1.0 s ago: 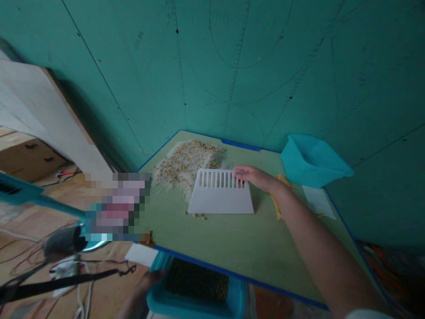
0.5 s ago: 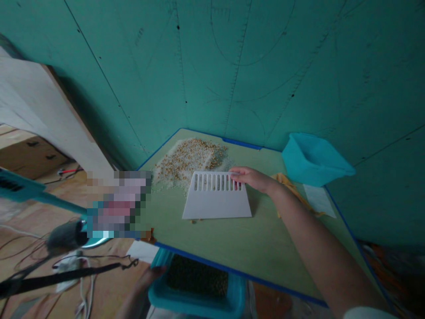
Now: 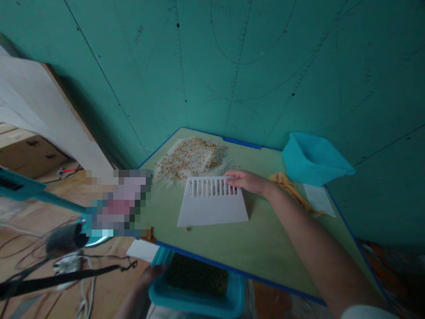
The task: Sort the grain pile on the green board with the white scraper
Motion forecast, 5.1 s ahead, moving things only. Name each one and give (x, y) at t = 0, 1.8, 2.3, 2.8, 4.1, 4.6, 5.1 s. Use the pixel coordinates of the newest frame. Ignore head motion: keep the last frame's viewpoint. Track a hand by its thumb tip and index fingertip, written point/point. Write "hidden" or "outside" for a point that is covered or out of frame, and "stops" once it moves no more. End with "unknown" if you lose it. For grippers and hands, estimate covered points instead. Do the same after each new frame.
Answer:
white slotted scraper: (213, 201) (219, 197) (215, 203) (207, 226) (218, 180) (238, 177) (246, 182)
right hand: (224, 183)/(224, 187) (229, 186)/(230, 186) (226, 192)/(226, 191) (219, 211)/(222, 212) (234, 180)/(230, 180) (248, 171)/(244, 169) (254, 175)/(250, 172)

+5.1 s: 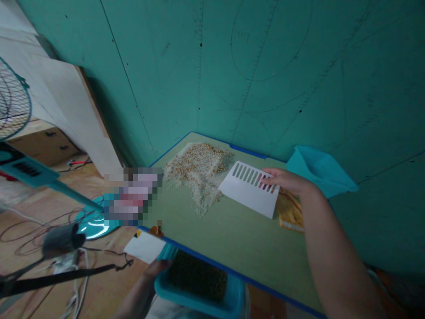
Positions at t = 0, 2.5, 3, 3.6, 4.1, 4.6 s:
white slotted scraper: (251, 189) (245, 196) (244, 200) (224, 225) (219, 234) (214, 231)
blue tub of beans: (199, 280) hidden (205, 283) (213, 287) (221, 296) (217, 292)
right hand: (260, 183)/(256, 179) (254, 189)/(250, 186) (253, 193)/(247, 190) (238, 218)/(235, 216) (233, 227)/(238, 231) (242, 245)/(240, 248)

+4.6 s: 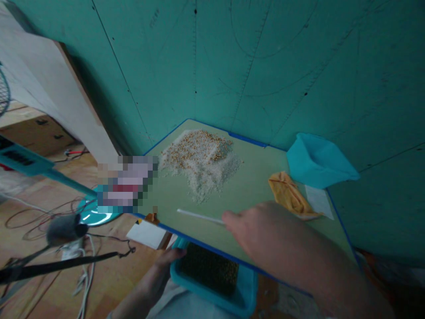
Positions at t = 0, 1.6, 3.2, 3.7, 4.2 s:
white slotted scraper: (209, 219) (199, 177) (179, 139) (193, 148) (215, 155)
blue tub of beans: (212, 275) (200, 271) (183, 266) (187, 263) (192, 263)
pile of rice and yellow beans: (199, 156) (192, 151) (187, 157) stops
left hand: (185, 248)/(195, 239) (171, 248)/(183, 241) (154, 258)/(164, 248) (163, 252)/(155, 261) (166, 253)/(161, 259)
right hand: (237, 233)/(235, 235) (214, 180)/(211, 181) (197, 126)/(188, 128) (213, 135)/(203, 138) (234, 142)/(225, 145)

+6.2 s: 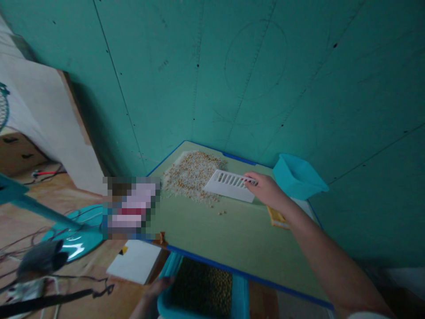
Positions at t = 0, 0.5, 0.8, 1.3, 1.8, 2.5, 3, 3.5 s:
white slotted scraper: (232, 186) (241, 191) (242, 198) (244, 203) (238, 207) (236, 245) (241, 207) (240, 217)
right hand: (245, 183)/(240, 181) (256, 191)/(251, 188) (259, 197)/(253, 195) (263, 203)/(256, 201) (257, 207)/(251, 205) (263, 247)/(254, 245) (261, 210)/(256, 206) (262, 220)/(256, 218)

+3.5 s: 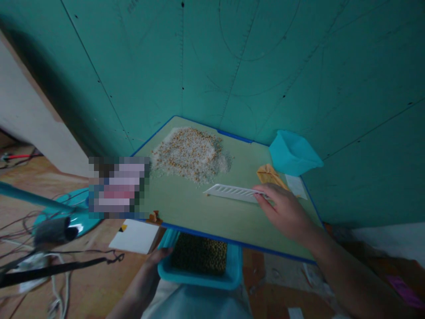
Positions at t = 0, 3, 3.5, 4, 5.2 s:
white slotted scraper: (235, 193) (215, 183) (214, 187) (214, 190) (220, 208)
right hand: (257, 196)/(251, 193) (236, 181)/(230, 178) (235, 185)/(229, 181) (236, 189)/(230, 186) (248, 209)/(240, 208)

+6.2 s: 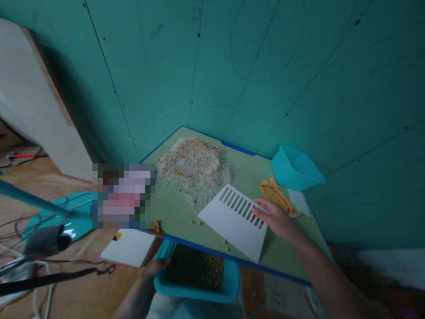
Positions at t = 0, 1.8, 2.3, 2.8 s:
white slotted scraper: (236, 222) (215, 221) (223, 174) (213, 178)
right hand: (251, 208)/(247, 207) (227, 205)/(224, 206) (237, 164)/(233, 165) (225, 168)/(222, 169)

